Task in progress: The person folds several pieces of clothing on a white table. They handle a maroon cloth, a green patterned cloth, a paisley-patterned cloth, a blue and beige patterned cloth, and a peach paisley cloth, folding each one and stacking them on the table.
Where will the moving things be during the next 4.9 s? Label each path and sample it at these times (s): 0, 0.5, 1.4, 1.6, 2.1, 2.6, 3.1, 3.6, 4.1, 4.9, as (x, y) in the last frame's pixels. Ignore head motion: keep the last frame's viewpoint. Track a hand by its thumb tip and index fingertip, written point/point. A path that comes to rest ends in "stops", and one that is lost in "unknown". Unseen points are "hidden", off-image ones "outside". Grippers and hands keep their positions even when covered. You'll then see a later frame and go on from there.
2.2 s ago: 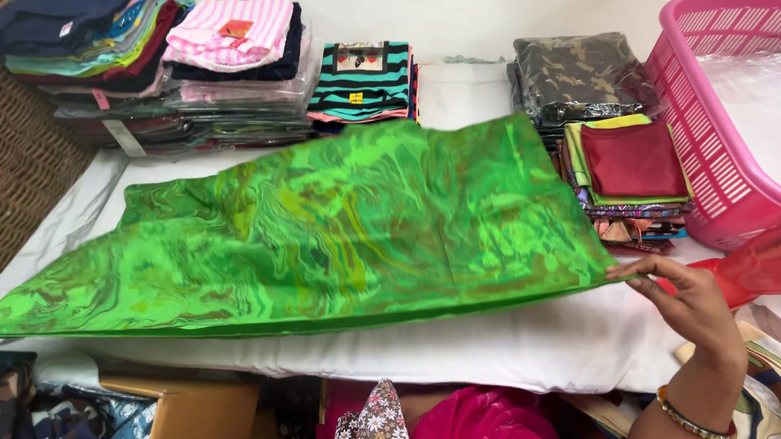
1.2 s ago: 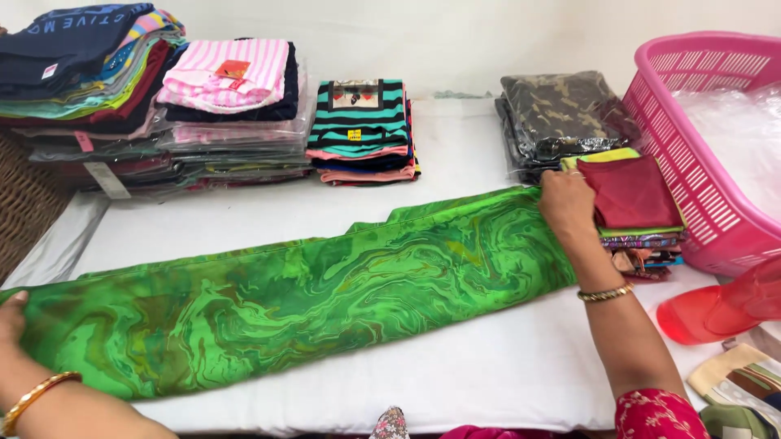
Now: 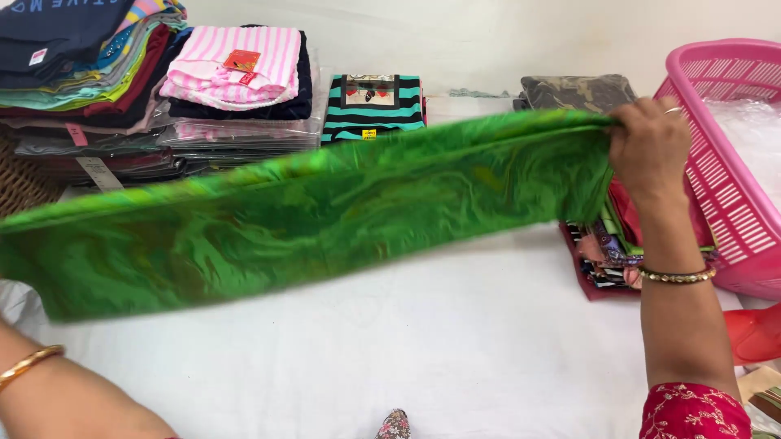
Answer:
green marbled cloth: (311, 213) (319, 241) (336, 268) (343, 273) (384, 270) (443, 269) (446, 277) (451, 278) (458, 275) (475, 274)
right hand: (610, 130)/(613, 131) (584, 254)/(578, 246) (572, 296)/(562, 278) (584, 292)/(572, 279) (598, 293)/(576, 270) (585, 296)/(574, 283) (591, 291)/(582, 283) (566, 303)/(558, 299) (534, 307)/(526, 302) (517, 302)/(511, 297)

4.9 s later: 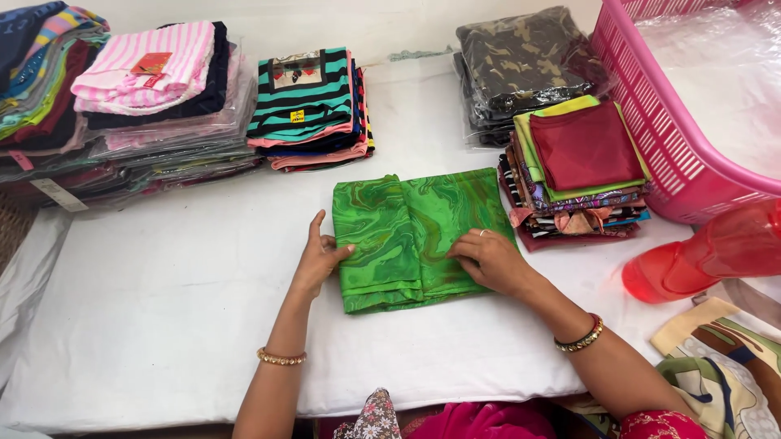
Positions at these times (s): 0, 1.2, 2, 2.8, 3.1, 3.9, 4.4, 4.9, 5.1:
green marbled cloth: (421, 239) (406, 255) (406, 252) (395, 254) (390, 250) (384, 234) (386, 236) (394, 238) (396, 233)
left hand: (350, 248)/(320, 212) (432, 243)/(431, 206) (364, 302)/(393, 274) (365, 258)/(374, 251) (379, 266)/(381, 251) (357, 234)/(358, 226) (358, 243)/(348, 206) (361, 240)/(370, 212) (360, 244)/(376, 230)
right hand: (460, 262)/(453, 257) (473, 243)/(467, 242) (464, 279)/(435, 268) (426, 283)/(404, 252) (371, 336)/(382, 262) (406, 225)/(419, 183) (412, 229)/(400, 202) (433, 255)/(414, 228) (432, 235)/(420, 221)

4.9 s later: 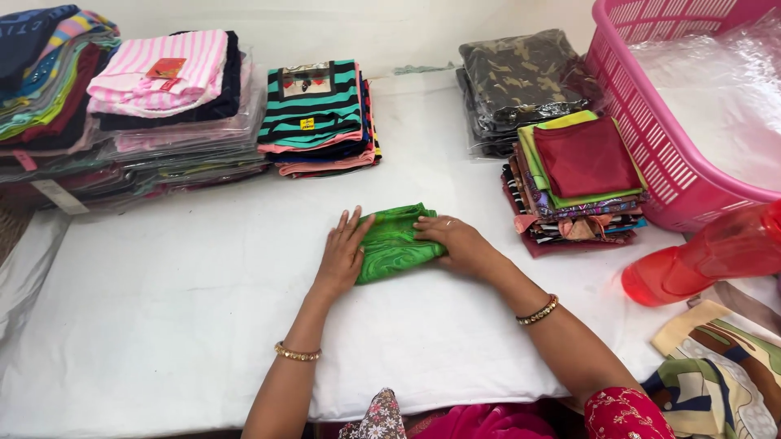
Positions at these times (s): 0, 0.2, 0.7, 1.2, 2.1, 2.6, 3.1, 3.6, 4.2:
green marbled cloth: (395, 243) (397, 238) (476, 206) (598, 145) (591, 151) (597, 141) (588, 160) stops
left hand: (361, 246)/(370, 217) (360, 249)/(376, 236) (437, 209)/(440, 197) (563, 111)/(566, 84) (613, 162)/(620, 130) (607, 193)/(623, 157) (533, 317)/(556, 280) (486, 325)/(500, 290) (483, 326)/(504, 287)
right hand: (434, 259)/(415, 232) (433, 240)/(421, 226) (513, 196)/(535, 161) (620, 167)/(661, 143) (554, 218)/(591, 173) (593, 279)/(615, 240) outside outside outside

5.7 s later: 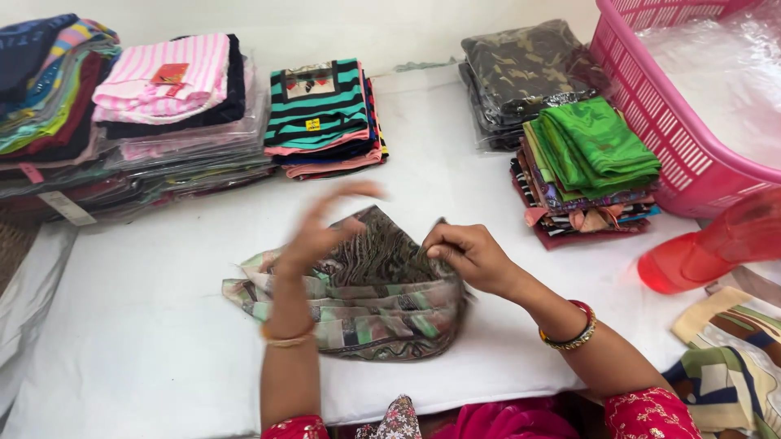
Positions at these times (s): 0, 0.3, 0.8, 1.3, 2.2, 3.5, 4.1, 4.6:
brown and mint paisley cloth: (360, 293) (418, 284) (371, 131) (370, 199) (375, 262) (387, 258) (397, 260) (425, 249)
left hand: (367, 230)/(374, 195) (367, 265)/(367, 239) (212, 114)/(202, 104) (215, 280)/(215, 269) (248, 271)/(242, 270) (257, 321)/(233, 300) (283, 320)/(258, 321) (378, 268)/(366, 247)
right hand: (430, 249)/(431, 247) (493, 222)/(496, 209) (542, 47)/(537, 47) (548, 204)/(537, 200) (483, 188)/(482, 180) (437, 300)/(412, 255) (407, 328)/(378, 289) (418, 256)/(414, 250)

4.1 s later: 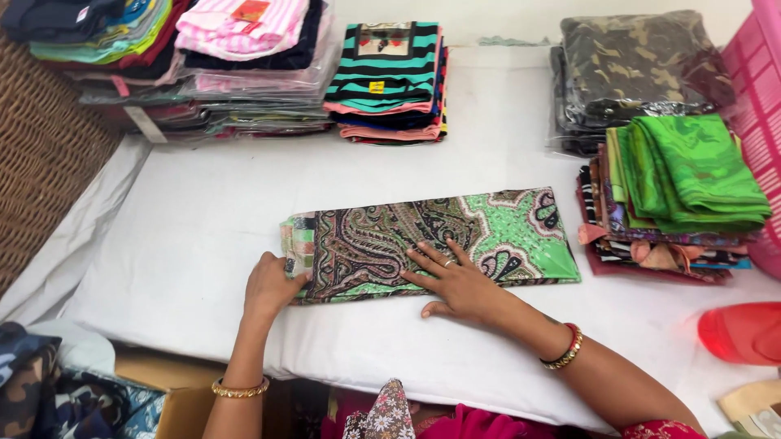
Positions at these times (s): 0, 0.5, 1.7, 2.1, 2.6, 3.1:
brown and mint paisley cloth: (430, 246) (463, 243) (443, 246) (401, 256) (404, 251) (407, 249)
left hand: (309, 274)/(287, 269) (408, 249)/(401, 226) (429, 284)/(442, 235) (372, 196)/(393, 193) (401, 253)/(396, 190) (380, 226)/(371, 174)
right hand: (420, 316)/(402, 271) (449, 249)/(447, 242) (526, 257)/(548, 209) (387, 254)/(377, 212) (379, 281)/(366, 273) (382, 288)/(364, 272)

